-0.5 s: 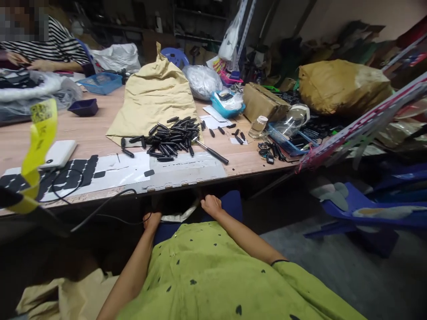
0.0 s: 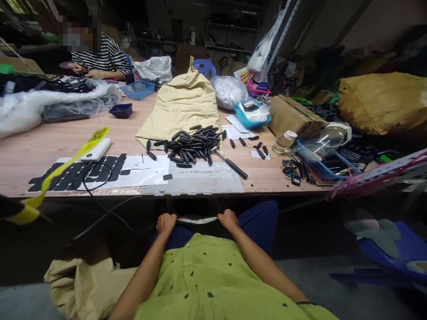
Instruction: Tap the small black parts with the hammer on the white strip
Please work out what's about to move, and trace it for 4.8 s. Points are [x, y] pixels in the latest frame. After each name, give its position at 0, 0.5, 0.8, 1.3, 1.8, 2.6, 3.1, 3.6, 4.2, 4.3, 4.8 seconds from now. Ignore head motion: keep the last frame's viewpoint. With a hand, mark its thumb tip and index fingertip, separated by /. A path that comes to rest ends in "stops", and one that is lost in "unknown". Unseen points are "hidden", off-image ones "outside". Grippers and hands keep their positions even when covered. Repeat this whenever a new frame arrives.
black-handled hammer: [229, 162] [229, 162] [226, 161] [233, 166] [225, 187] [231, 185] [246, 170] [223, 152] [220, 185] [219, 185] [210, 187]
small black plastic part: [184, 165] [184, 165] [185, 172] [198, 185] [201, 185] stops

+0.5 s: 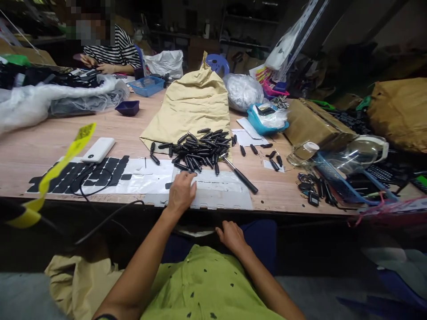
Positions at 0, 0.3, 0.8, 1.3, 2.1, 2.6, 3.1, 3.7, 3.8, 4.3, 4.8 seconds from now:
black-handled hammer: [238, 173] [235, 170] [242, 174] [233, 201] [239, 200] [256, 182] [232, 160] [226, 199] [226, 198] [216, 200] [231, 184]
small black plastic part: [181, 167] [190, 177] [202, 192] [205, 193] stops
left hand: [194, 184]/[197, 178] [189, 179]/[189, 177] [201, 195]/[201, 190] [205, 196]/[205, 192] [206, 196]/[206, 193] [204, 197]/[205, 193] [204, 196]/[205, 193] [205, 194]/[207, 191] [205, 195]/[207, 191] [206, 195]/[208, 193] [204, 198]/[208, 195]
right hand: [217, 231]/[217, 227] [236, 190]/[231, 183] [246, 183]/[245, 182] [230, 212]/[226, 204] [240, 208]/[239, 197] [252, 188]/[253, 184] [226, 159]/[229, 159] [227, 205]/[220, 191] [226, 206]/[219, 191] [222, 207]/[212, 193] [235, 188]/[232, 182]

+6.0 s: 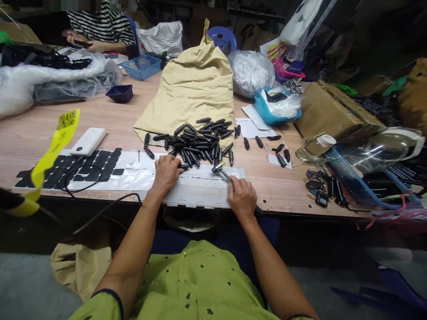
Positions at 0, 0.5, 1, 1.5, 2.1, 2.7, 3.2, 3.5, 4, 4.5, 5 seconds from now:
black-handled hammer: [228, 179] [228, 177] [227, 194] [218, 194] [226, 183] [225, 182] [224, 182] [223, 183] [225, 181] [233, 182] [218, 189]
small black plastic part: [179, 165] [202, 185] [204, 183] [202, 182] [205, 197] hidden hidden hidden hidden hidden hidden
small black plastic part: [149, 152] [149, 152] [149, 152] [149, 152] [149, 152] [149, 152] [149, 152] [153, 155] [203, 176] [202, 177] [199, 178]
left hand: [181, 168]/[182, 166] [203, 187]/[203, 182] [203, 184]/[205, 180] [203, 183]/[206, 181] [203, 200]/[207, 197] [205, 230]/[206, 229] [157, 150]/[146, 150] [154, 158]/[154, 161] [196, 179]/[197, 176] [196, 179]/[198, 175] [199, 180]/[200, 176]
right hand: [232, 184]/[229, 177] [232, 184]/[228, 176] [226, 201]/[221, 187] [219, 200]/[212, 187] [233, 188]/[227, 181] [232, 188]/[226, 180] [231, 188]/[225, 180] [231, 188]/[226, 180] [230, 187]/[225, 179] [237, 188]/[231, 178] [220, 193]/[212, 182]

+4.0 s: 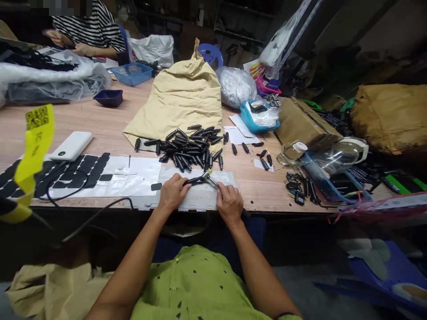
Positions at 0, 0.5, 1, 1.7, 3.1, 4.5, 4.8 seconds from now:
black-handled hammer: [216, 185] [223, 186] [208, 192] [209, 194] [217, 184] [215, 190] [211, 196]
small black plastic part: hidden hidden hidden hidden [178, 164] [191, 185] [191, 184]
left hand: [187, 183]/[188, 181] [188, 184]/[189, 180] [190, 185]/[191, 180] [191, 184]/[193, 180] [201, 224]/[202, 228] [187, 186]/[188, 183] [188, 186]/[190, 184]
right hand: [220, 190]/[215, 183] [226, 191]/[221, 182] [211, 196]/[203, 186] [213, 198]/[203, 187] [222, 189]/[216, 181] [217, 195]/[211, 184] [213, 201]/[206, 190]

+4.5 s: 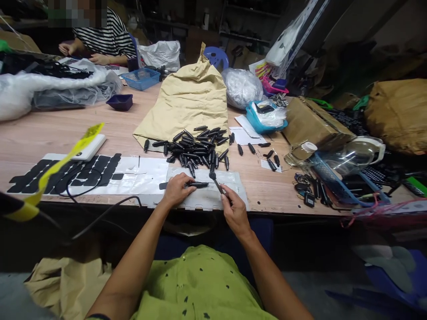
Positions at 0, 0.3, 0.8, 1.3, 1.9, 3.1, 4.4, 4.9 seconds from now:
black-handled hammer: [221, 190] [218, 196] [208, 197] [224, 186] [222, 187] [224, 185] stops
small black plastic part: [191, 170] [191, 170] [191, 170] [191, 170] [191, 170] [198, 183] [199, 179] [197, 177]
left hand: [194, 186]/[195, 183] [194, 186]/[196, 184] [194, 186]/[197, 184] [196, 185]/[198, 185] [190, 229]/[194, 225] [197, 184]/[198, 181] [198, 179]/[198, 182] [196, 180]/[197, 183]
right hand: [223, 195]/[218, 185] [219, 201]/[212, 190] [211, 200]/[203, 190] [230, 193]/[224, 184] [227, 194]/[221, 185] [228, 192]/[222, 181] stops

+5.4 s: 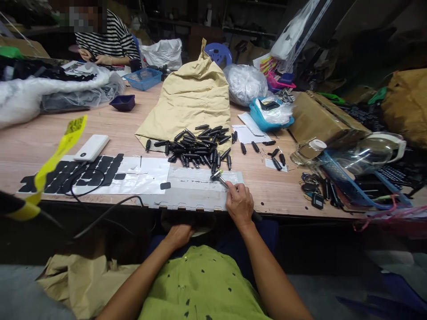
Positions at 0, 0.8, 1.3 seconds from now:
small black plastic part: [148, 146] [147, 143] [200, 182]
left hand: [195, 229]/[198, 229] [148, 145]/[147, 144] [197, 182]/[201, 181]

